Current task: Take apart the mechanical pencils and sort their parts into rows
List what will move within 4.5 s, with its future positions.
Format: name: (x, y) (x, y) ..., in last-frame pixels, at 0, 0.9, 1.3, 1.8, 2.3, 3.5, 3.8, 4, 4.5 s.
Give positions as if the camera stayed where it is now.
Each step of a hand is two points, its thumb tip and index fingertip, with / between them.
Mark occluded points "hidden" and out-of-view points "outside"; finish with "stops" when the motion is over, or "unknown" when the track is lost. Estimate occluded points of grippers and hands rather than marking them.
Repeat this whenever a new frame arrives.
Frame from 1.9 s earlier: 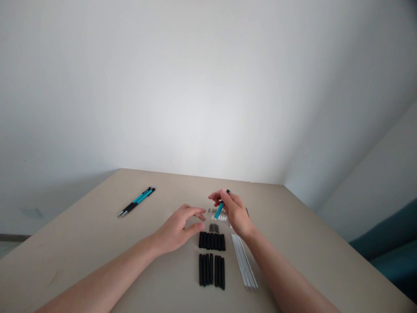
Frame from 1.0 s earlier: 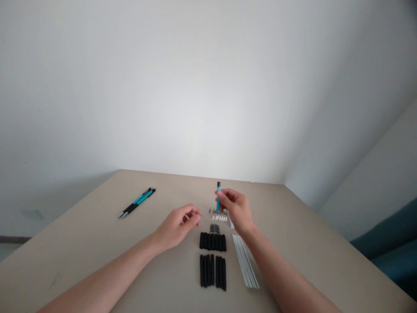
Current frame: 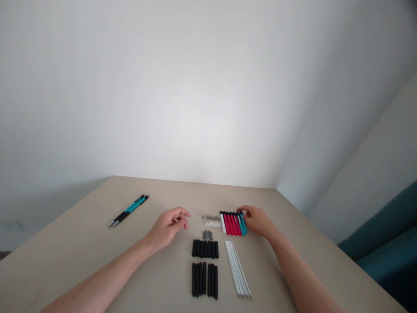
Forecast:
teal and black mechanical pencil: (131, 210) (131, 210) (131, 210) (131, 210) hidden (148, 207) (147, 207) (150, 205) (200, 231)
left hand: (188, 219)/(191, 220) (189, 221)/(191, 220) (189, 221)/(192, 220) (189, 222)/(192, 221) (156, 204)/(151, 192) (146, 206)/(147, 203) (148, 205)/(147, 202) (148, 205)/(146, 204) (201, 229)/(198, 229)
right hand: (247, 216)/(237, 212) (239, 215)/(236, 213) (240, 214)/(236, 211) (239, 214)/(236, 212) (243, 226)/(240, 224) (238, 247)/(238, 244) (232, 242)/(234, 240) (228, 240)/(232, 239) (205, 226)/(205, 234)

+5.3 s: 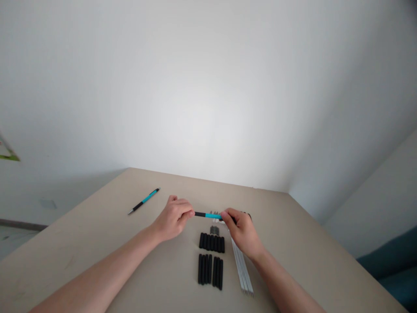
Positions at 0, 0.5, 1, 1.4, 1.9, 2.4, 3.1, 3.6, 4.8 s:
teal and black mechanical pencil: (210, 216) (208, 210) (197, 222) (199, 221) (198, 222) (197, 220) (189, 206) (183, 204) (184, 206)
black rubber grip sleeve: (200, 214) (197, 204) (205, 222) (207, 221) (206, 222) (204, 219) (195, 205) (190, 202) (191, 205)
small silver cone tip: hidden (189, 200) (214, 222) (213, 222) (212, 222) (213, 218) (213, 199) (199, 207) hidden
left hand: (194, 210)/(189, 222) (201, 206)/(204, 207) (206, 224)/(210, 219) (203, 222)/(206, 226) (204, 224)/(208, 225) (200, 217)/(202, 225) (191, 204)/(192, 214) (187, 202)/(188, 213) (189, 204)/(188, 215)
right hand: (221, 212)/(224, 226) (219, 214)/(219, 225) (213, 222)/(219, 236) (215, 222)/(214, 230) (214, 221)/(212, 227) (215, 218)/(214, 221) (217, 201)/(214, 203) (206, 210)/(199, 207) (204, 211)/(199, 204)

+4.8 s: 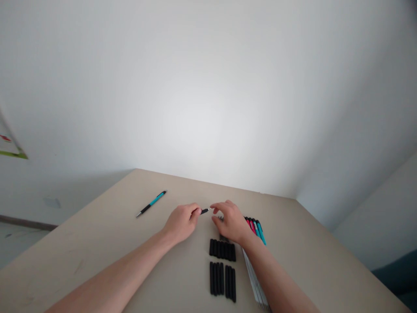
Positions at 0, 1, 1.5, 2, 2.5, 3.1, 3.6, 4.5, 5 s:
teal and black mechanical pencil: (199, 213) (203, 220) (202, 219) (197, 209) (202, 217) (201, 217) (192, 203) (198, 208) (205, 221)
black rubber grip sleeve: (204, 211) (210, 219) (215, 217) (222, 213) (212, 221) (211, 215) (207, 241) (208, 248) (208, 246)
left hand: (200, 210)/(199, 221) (204, 219)/(200, 230) (202, 219)/(201, 230) (200, 208)/(199, 219) (208, 221)/(204, 227) (211, 220)/(200, 233) (201, 202)/(200, 212) (204, 206)/(204, 219) (209, 225)/(208, 229)
right hand: (215, 217)/(209, 209) (215, 217)/(216, 225) (216, 217)/(215, 220) (228, 213)/(222, 211) (213, 223)/(211, 220) (211, 224)/(212, 212) (212, 253)/(203, 232) (208, 235)/(212, 236) (214, 215)/(218, 234)

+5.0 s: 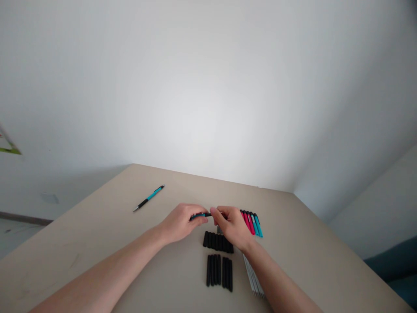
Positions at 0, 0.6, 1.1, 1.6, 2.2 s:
left hand: (206, 218)/(205, 222) (201, 215)/(200, 229) (205, 217)/(205, 226) stops
right hand: (211, 208)/(216, 227) (211, 214)/(213, 225) (212, 215)/(211, 219) (212, 215)/(210, 218) (211, 215)/(208, 216)

